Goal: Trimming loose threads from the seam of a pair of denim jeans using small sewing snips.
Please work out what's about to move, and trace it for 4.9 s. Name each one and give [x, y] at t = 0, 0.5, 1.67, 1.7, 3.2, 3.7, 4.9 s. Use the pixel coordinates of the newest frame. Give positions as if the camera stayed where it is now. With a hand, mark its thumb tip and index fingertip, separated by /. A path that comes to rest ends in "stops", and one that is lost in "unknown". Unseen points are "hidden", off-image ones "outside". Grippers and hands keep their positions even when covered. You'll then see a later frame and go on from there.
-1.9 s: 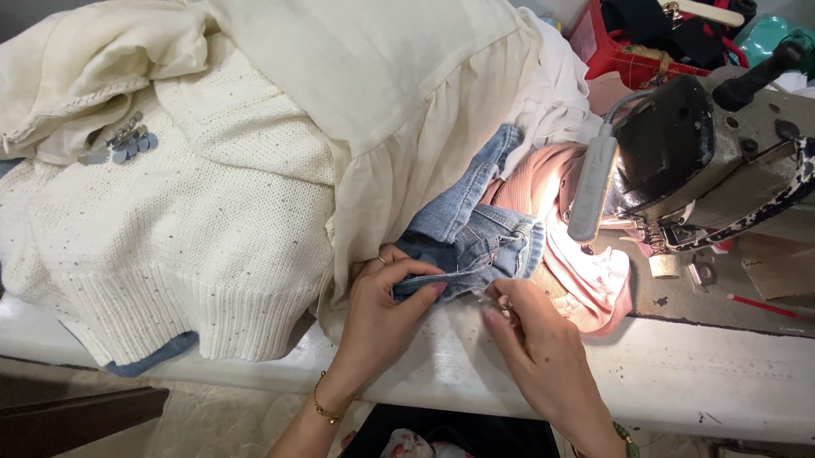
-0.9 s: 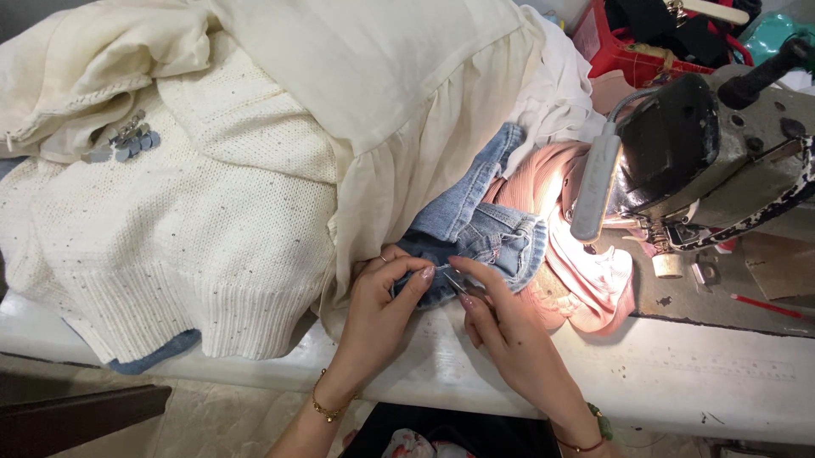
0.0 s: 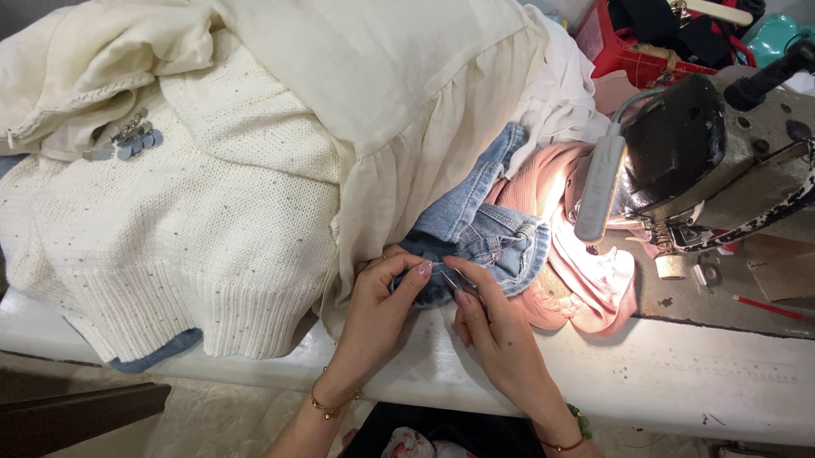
small metal sewing snips: [462, 288] [468, 289] [469, 292] [476, 293] [488, 296] [463, 296] [459, 295]
right hand: [461, 295]/[447, 262] [467, 296]/[452, 265] [479, 293]/[456, 266] [483, 292]/[457, 268] [489, 291]/[468, 254] [462, 307]/[452, 264] [461, 302]/[452, 268]

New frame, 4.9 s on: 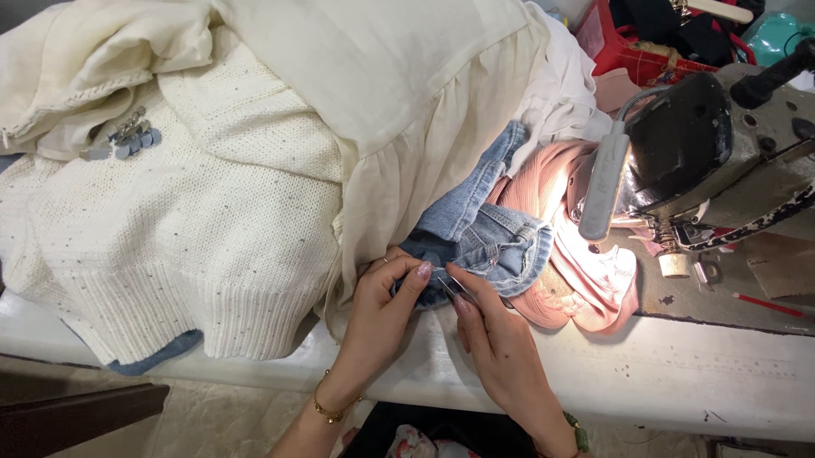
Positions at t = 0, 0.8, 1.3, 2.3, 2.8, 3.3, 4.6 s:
small metal sewing snips: [460, 295] [482, 275] [476, 300] [473, 295] [470, 300] [473, 296] [484, 296]
right hand: [462, 302]/[452, 268] [484, 285]/[456, 284] [476, 308]/[463, 264] [472, 301]/[458, 261] [479, 292]/[452, 267] [477, 301]/[459, 269] [482, 301]/[469, 267]

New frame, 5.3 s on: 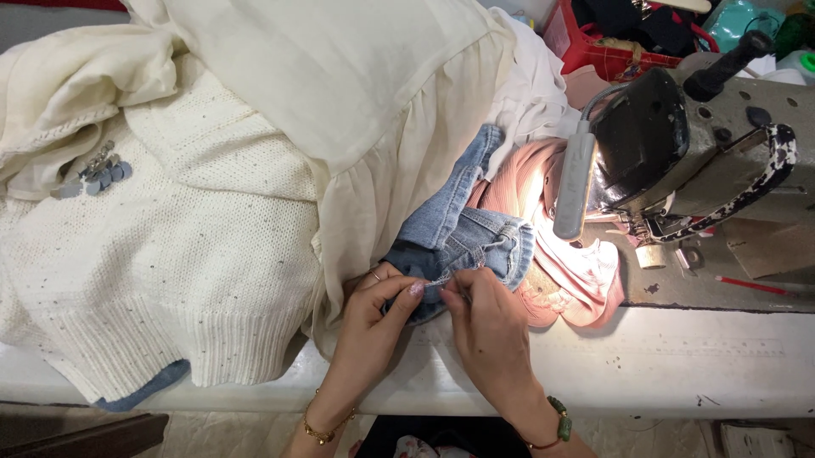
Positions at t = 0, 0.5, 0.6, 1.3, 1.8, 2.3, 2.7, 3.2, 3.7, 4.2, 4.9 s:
small metal sewing snips: [462, 293] [483, 293] [480, 301] [473, 309] [457, 312] [460, 297] [454, 310] [456, 310] [455, 316] [467, 309] [525, 323]
left hand: [419, 288]/[426, 287] [436, 306]/[432, 291] [433, 306]/[432, 294] [449, 345]/[446, 320] [423, 303]/[430, 308] [425, 306]/[431, 298] [424, 307]/[430, 298] [425, 306]/[433, 305] [425, 303]/[434, 295] [426, 308]/[422, 289] [445, 303]/[439, 294]
right hand: [445, 291]/[458, 287] [466, 298]/[464, 270] [454, 304]/[460, 282] [452, 299]/[468, 303] [448, 317]/[436, 281] [462, 308]/[446, 268] [458, 323]/[434, 285] [457, 315]/[433, 285] [457, 324]/[435, 289] [469, 315]/[447, 286] [533, 305]/[504, 278]

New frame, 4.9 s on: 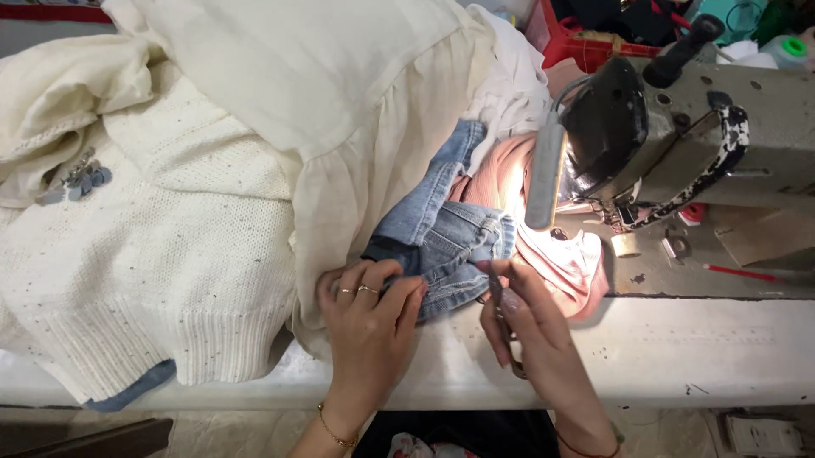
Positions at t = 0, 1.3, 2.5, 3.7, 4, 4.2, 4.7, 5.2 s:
small metal sewing snips: [502, 310] [418, 309] [478, 288] [456, 286] [455, 284] [458, 289] [474, 284] [530, 251]
left hand: [421, 293]/[415, 284] [392, 305]/[393, 283] [436, 262]/[430, 259] [427, 259]/[423, 245] [425, 254]/[421, 242] [424, 253]/[421, 241] [428, 258]/[424, 244] [429, 260]/[427, 250]
right hand: [508, 292]/[481, 268] [416, 322]/[428, 302] [486, 288]/[460, 261] [455, 291]/[442, 266] [455, 288]/[441, 264] [460, 286]/[440, 267] [443, 284]/[450, 270] [506, 252]/[505, 261]

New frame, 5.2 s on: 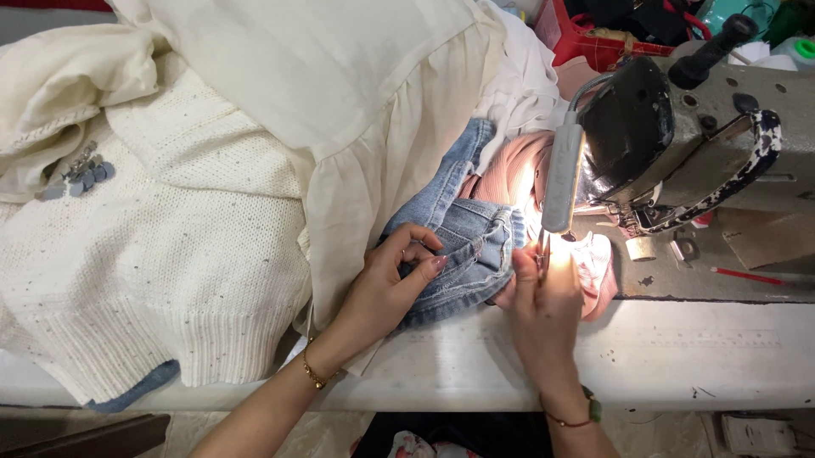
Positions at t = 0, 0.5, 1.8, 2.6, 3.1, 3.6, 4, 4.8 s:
small metal sewing snips: [542, 254] [478, 286] hidden [482, 273] [476, 278] [468, 269] [483, 255] [498, 235]
left hand: [441, 263]/[438, 252] [443, 265]/[440, 253] [441, 263]/[440, 250] [446, 265]/[442, 274] [435, 252]/[434, 270] [446, 294]/[438, 256] [427, 256]/[435, 241] [441, 255]/[446, 255]
right hand: [518, 255]/[516, 264] [457, 284]/[465, 275] [469, 291]/[481, 290] [458, 279]/[452, 280] [455, 283]/[458, 294] [477, 272]/[478, 235] [477, 254]/[471, 236] [485, 250]/[483, 216]

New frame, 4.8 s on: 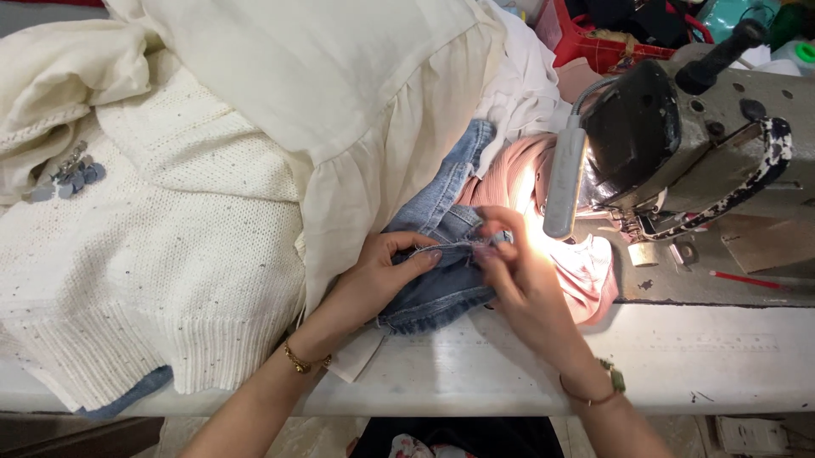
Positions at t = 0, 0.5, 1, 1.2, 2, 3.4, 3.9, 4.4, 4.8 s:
small metal sewing snips: [497, 239] [463, 282] [482, 268] [501, 274] hidden [445, 290] [539, 259] [461, 289] [493, 306]
left hand: [438, 259]/[444, 259] [429, 269]/[437, 229] [425, 266]/[435, 226] [426, 266]/[435, 226] [430, 268]/[439, 230] [435, 265]/[436, 240] stops
right hand: [483, 254]/[481, 220] [455, 297]/[448, 250] [474, 283]/[467, 245] [479, 279]/[475, 261] [473, 266]/[469, 251] [461, 288]/[454, 263] [521, 266]/[510, 271] [455, 281]/[445, 257] [489, 282]/[483, 263]

